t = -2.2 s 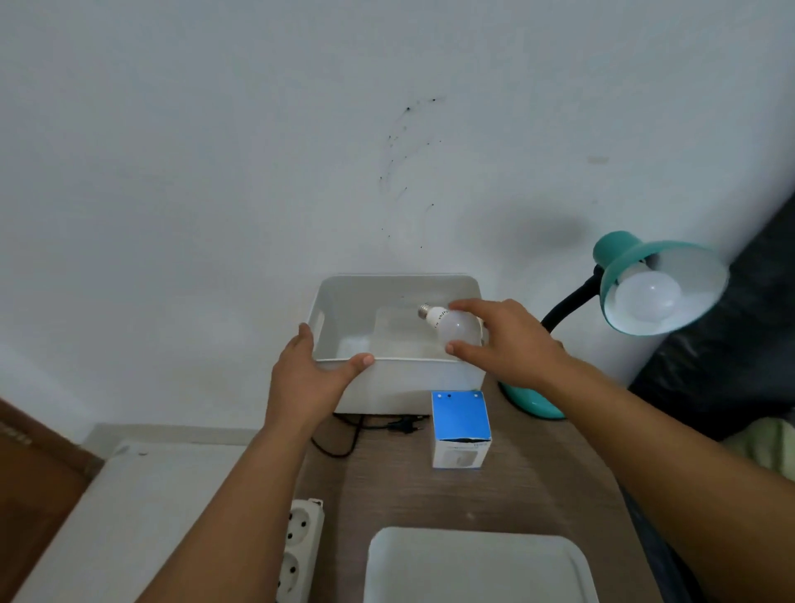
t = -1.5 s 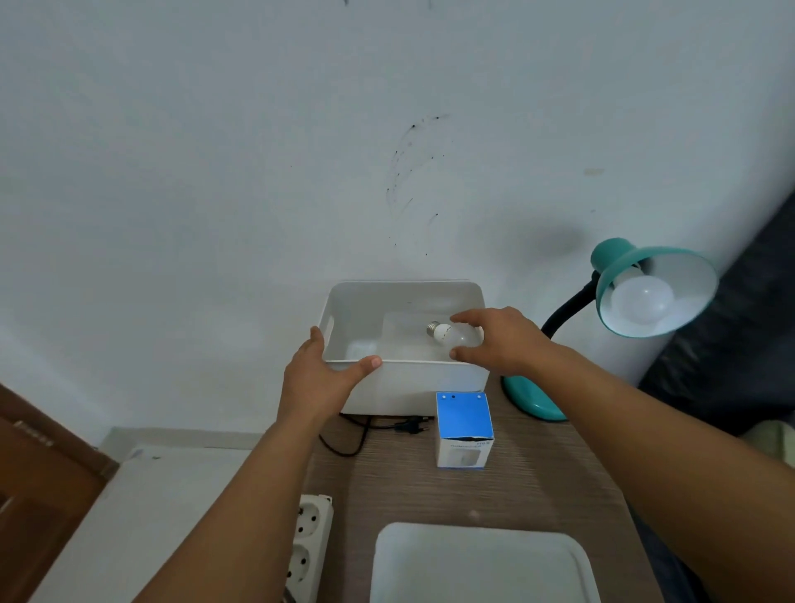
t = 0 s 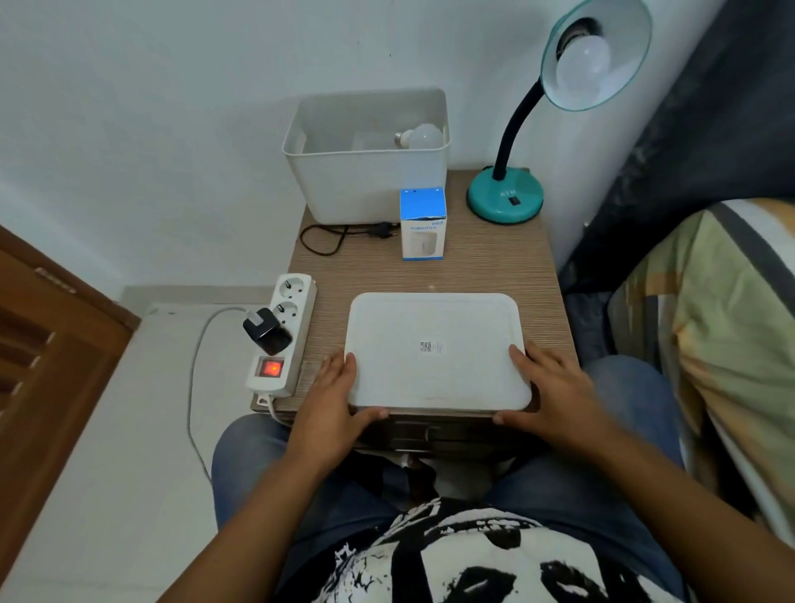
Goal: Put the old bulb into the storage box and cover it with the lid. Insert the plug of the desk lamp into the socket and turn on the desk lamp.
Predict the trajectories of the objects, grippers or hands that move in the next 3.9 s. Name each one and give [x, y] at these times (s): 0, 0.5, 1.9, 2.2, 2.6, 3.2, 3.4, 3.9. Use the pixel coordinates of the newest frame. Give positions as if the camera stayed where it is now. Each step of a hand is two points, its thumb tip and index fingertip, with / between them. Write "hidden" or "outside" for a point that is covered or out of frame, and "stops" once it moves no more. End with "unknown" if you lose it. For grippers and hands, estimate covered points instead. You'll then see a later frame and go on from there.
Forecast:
white storage box lid: [436, 351] [435, 324] [370, 119] stops
left hand: [387, 403]/[346, 344] [381, 384]/[335, 321] [321, 157]/[294, 122] [320, 159]/[294, 125] [302, 166]/[272, 140] [282, 304]/[289, 272] [281, 305]/[284, 270] [280, 301]/[281, 276]
right hand: [493, 411]/[515, 337] [499, 388]/[519, 315] [412, 148]/[439, 107] [412, 150]/[438, 112] [417, 151]/[432, 105] [371, 243]/[365, 226] [369, 237]/[362, 229] [349, 239]/[354, 247]

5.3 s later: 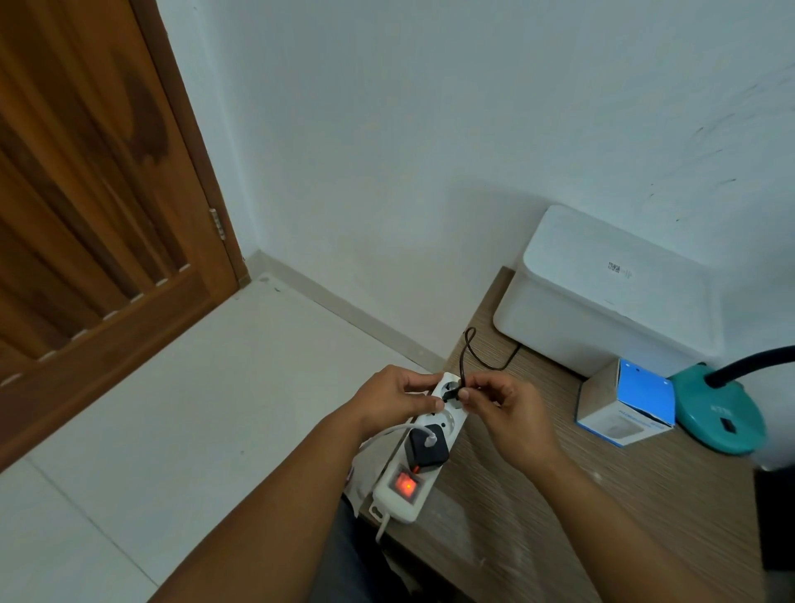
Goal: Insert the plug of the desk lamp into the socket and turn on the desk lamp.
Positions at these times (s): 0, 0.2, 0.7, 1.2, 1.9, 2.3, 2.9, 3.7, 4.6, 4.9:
left hand: [443, 405]/[449, 378] [443, 404]/[449, 378] [443, 404]/[449, 379] [444, 405]/[449, 379] [445, 395]/[450, 380] [523, 391]/[514, 361] [693, 544]/[679, 488] [729, 482]/[725, 422] [707, 463]/[693, 406] [704, 463]/[694, 404]
right hand: [463, 392]/[452, 388] [464, 391]/[454, 391] [464, 388]/[454, 385] [460, 385]/[454, 387] [466, 390]/[461, 380] [564, 459]/[560, 430] [761, 596]/[758, 562] [748, 500]/[768, 467] [713, 455]/[735, 422] [711, 456]/[731, 423]

